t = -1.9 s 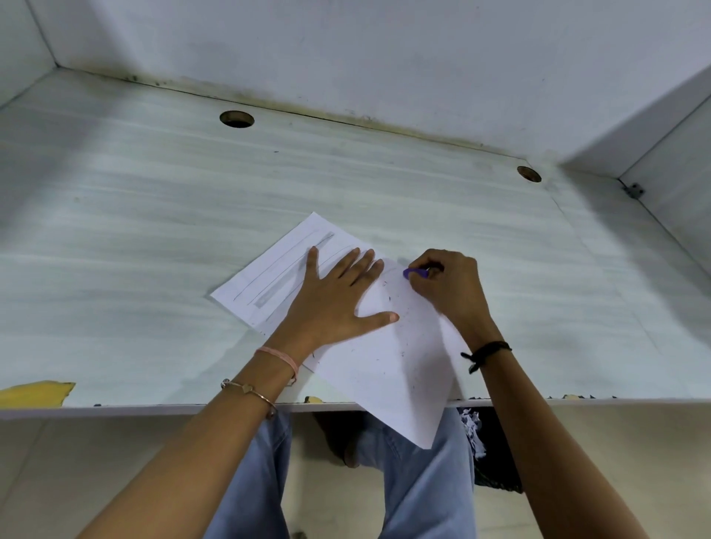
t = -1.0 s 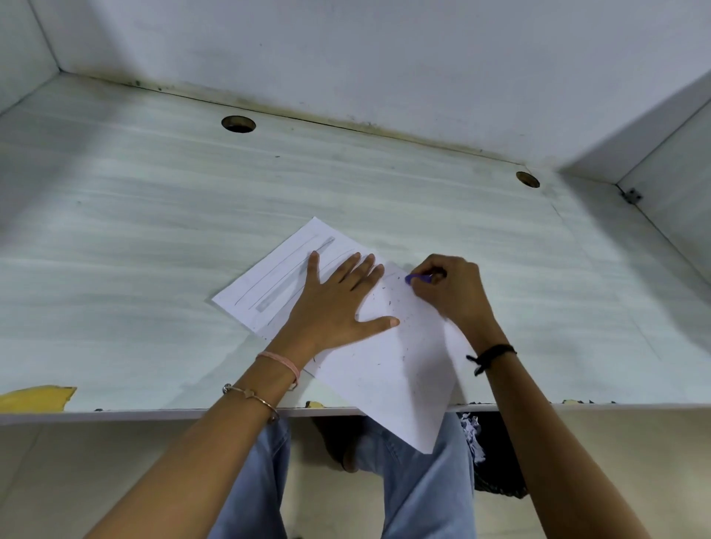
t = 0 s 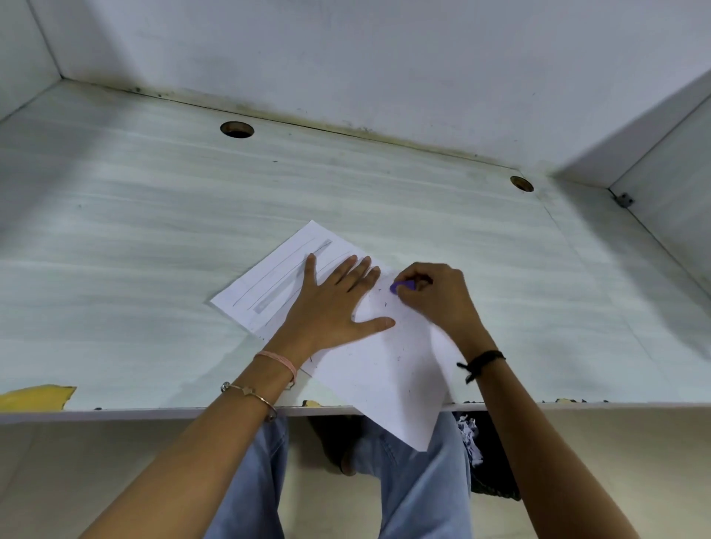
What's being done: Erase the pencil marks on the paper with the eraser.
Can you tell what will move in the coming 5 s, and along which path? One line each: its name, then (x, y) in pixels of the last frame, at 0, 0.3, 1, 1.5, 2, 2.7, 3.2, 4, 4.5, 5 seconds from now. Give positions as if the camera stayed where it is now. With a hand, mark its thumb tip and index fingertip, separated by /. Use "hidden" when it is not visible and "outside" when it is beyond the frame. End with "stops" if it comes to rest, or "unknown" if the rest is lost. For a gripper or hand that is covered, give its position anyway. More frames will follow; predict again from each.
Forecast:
white paper sheet with pencil marks: (347, 322) (347, 322) (347, 322) (351, 320) (359, 305) stops
purple eraser: (401, 286) (398, 289) (390, 285) (373, 287) (379, 276) (346, 321) (342, 327) (342, 331) (353, 307) (339, 333)
left hand: (391, 317)/(379, 261) (390, 318)/(378, 261) (390, 317)/(379, 262) (350, 260)/(365, 261) (320, 285)/(330, 262) (334, 294)/(335, 256) (334, 295)/(334, 255) (337, 294)/(335, 257) (334, 296)/(336, 258) (330, 292)/(335, 256)
right hand: (403, 292)/(396, 288) (397, 296)/(393, 293) (390, 290)/(386, 286) (375, 290)/(372, 288) (380, 283)/(376, 276) (340, 327)/(339, 320) (339, 332)/(337, 325) (340, 334)/(339, 325) (349, 310)/(349, 304) (337, 338)/(333, 332)

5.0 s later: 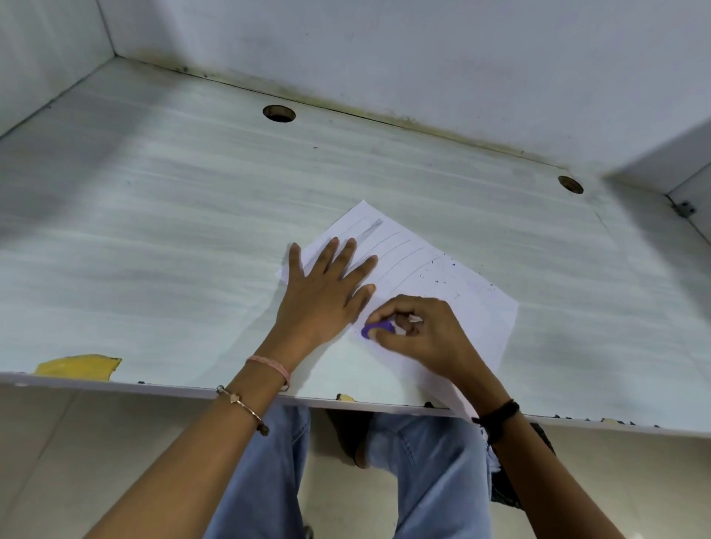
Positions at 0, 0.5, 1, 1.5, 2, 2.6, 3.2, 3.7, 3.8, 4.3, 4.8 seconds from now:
white paper sheet with pencil marks: (396, 300) (396, 300) (396, 300) (396, 300) (396, 300) (396, 300) (396, 300) (390, 319) stops
purple eraser: (377, 328) (396, 295) (404, 287) (394, 295) (402, 285) (403, 283) (421, 271) (414, 298) (418, 294) (418, 286) (428, 274)
left hand: (369, 285)/(374, 249) (371, 286)/(375, 248) (373, 286)/(374, 249) (370, 287)/(374, 250) (372, 284)/(374, 249) (373, 284)/(375, 249) (369, 285)/(374, 251) (389, 274)/(403, 253) stops
right hand: (373, 333)/(370, 327) (392, 299)/(392, 294) (401, 291)/(399, 288) (390, 298)/(391, 295) (400, 287)/(401, 285) (402, 287)/(401, 283) (420, 274)/(421, 274) (410, 301)/(409, 299) (415, 297)/(415, 294) (416, 287)/(415, 286) (424, 275)/(424, 272)

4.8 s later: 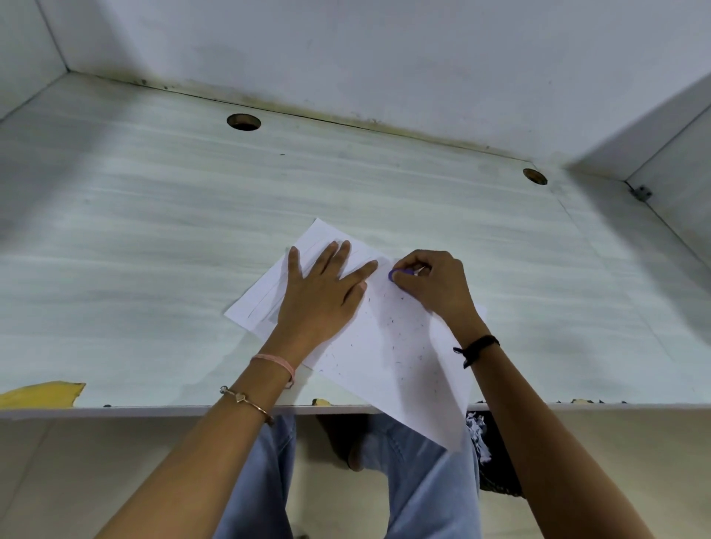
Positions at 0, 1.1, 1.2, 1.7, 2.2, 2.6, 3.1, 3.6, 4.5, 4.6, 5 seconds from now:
purple eraser: (399, 273) (398, 273) (408, 265) (384, 284) (407, 265) (403, 267) (404, 268) (383, 290) (366, 282) (368, 280) (356, 311)
left hand: (360, 278)/(374, 252) (359, 277)/(373, 252) (359, 278)/(373, 252) (359, 279)/(374, 253) (359, 278)/(374, 253) (359, 277)/(373, 252) (359, 278)/(373, 253) (359, 278)/(373, 252) (318, 263)/(333, 243) (317, 274)/(330, 257) (336, 284)/(343, 254)
right hand: (394, 274)/(395, 272) (398, 276)/(398, 273) (409, 266)/(409, 263) (385, 286)/(386, 284) (405, 268)/(406, 265) (401, 270)/(403, 267) (403, 270)/(405, 268) (383, 292)/(384, 288) (365, 283)/(367, 282) (367, 281)/(370, 279) (354, 316)/(351, 309)

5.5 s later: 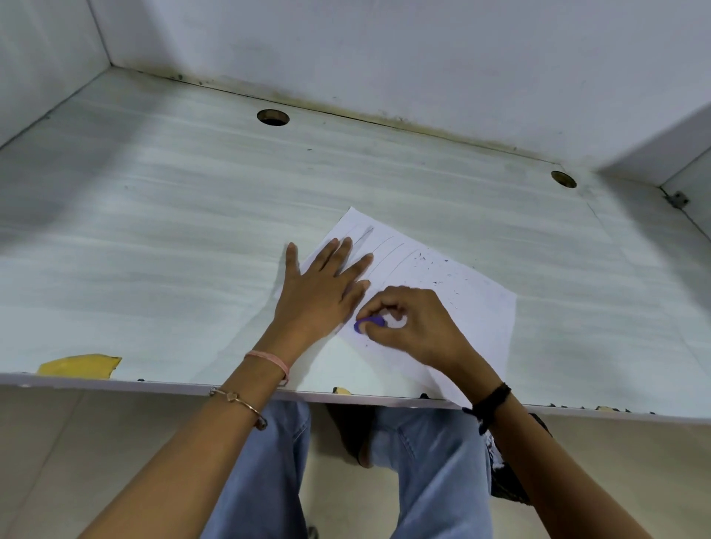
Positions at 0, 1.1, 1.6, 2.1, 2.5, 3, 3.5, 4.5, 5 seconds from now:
purple eraser: (369, 323) (369, 327) (385, 290) (387, 289) (387, 286) (396, 277) (384, 290) (405, 265) (393, 278)
right hand: (365, 325)/(361, 320) (367, 327)/(363, 322) (381, 293)/(378, 289) (382, 294)/(381, 292) (381, 290)/(379, 289) (391, 279)/(388, 279) (380, 293)/(379, 292) (401, 267)/(400, 267) (393, 278)/(394, 279)

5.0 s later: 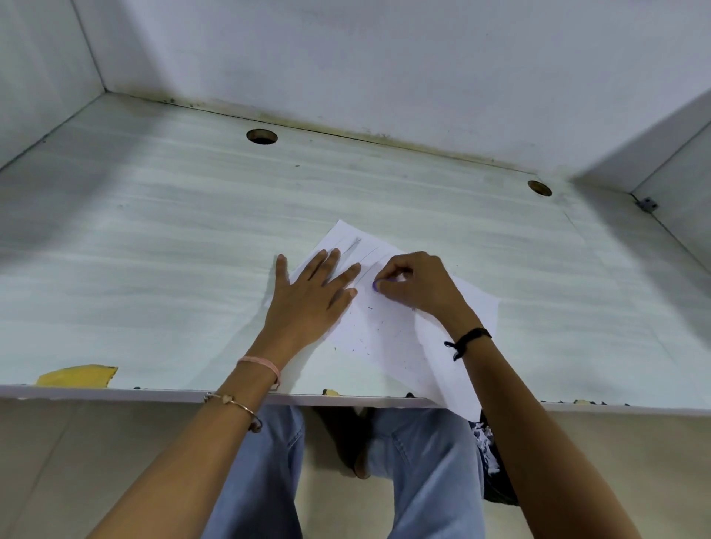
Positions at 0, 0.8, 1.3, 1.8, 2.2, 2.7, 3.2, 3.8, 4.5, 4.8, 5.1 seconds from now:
white paper sheet with pencil marks: (378, 309) (384, 322) stops
purple eraser: (379, 284) (397, 292) (406, 280) (403, 275) (385, 288) (386, 283) (397, 273) (402, 274) (401, 276) (410, 270) (414, 266)
left hand: (349, 286)/(356, 256) (346, 286)/(353, 264) (379, 295)/(379, 259) stops
right hand: (378, 285)/(380, 286) (395, 295)/(397, 294) (400, 285)/(399, 283) (399, 280)/(395, 278) (388, 290)/(384, 289) (389, 286)/(387, 286) (398, 278)/(396, 277) (404, 279)/(399, 277) (406, 280)/(401, 279) (412, 276)/(407, 276) (416, 273)/(410, 271)

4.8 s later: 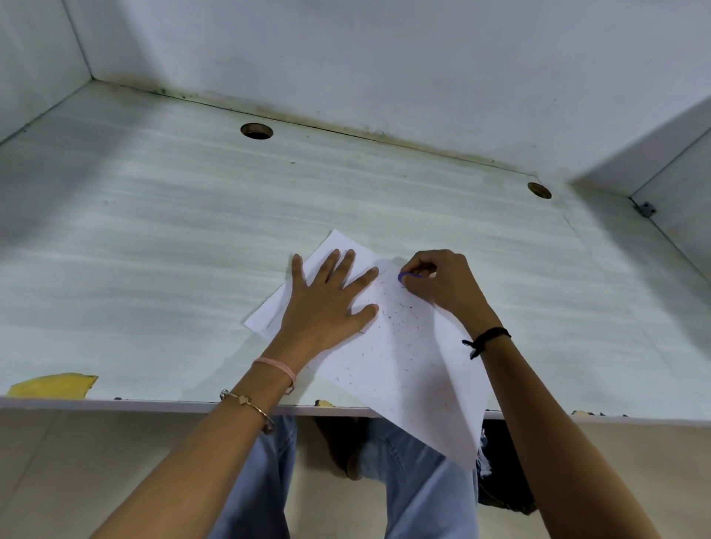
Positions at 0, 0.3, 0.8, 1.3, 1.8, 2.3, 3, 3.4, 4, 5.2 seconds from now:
white paper sheet with pencil marks: (377, 331) (377, 331) (377, 331) (377, 331) (376, 316) (369, 315) stops
purple eraser: (408, 275) (412, 270) (415, 268) (413, 261) (386, 270) (339, 309) (327, 331) (342, 302) (344, 300) (353, 287)
left hand: (375, 301)/(376, 261) (375, 301)/(375, 262) (377, 301)/(374, 263) (374, 299)/(374, 260) (320, 271)/(332, 252) (320, 281)/(329, 252) stops
right hand: (409, 281)/(404, 280) (414, 277)/(407, 275) (417, 274)/(411, 271) (414, 266)/(411, 265) (384, 272)/(384, 271) (336, 317)/(332, 310) (322, 337)/(318, 332) (337, 310)/(333, 304) (340, 307)/(337, 301) (349, 292)/(348, 287)

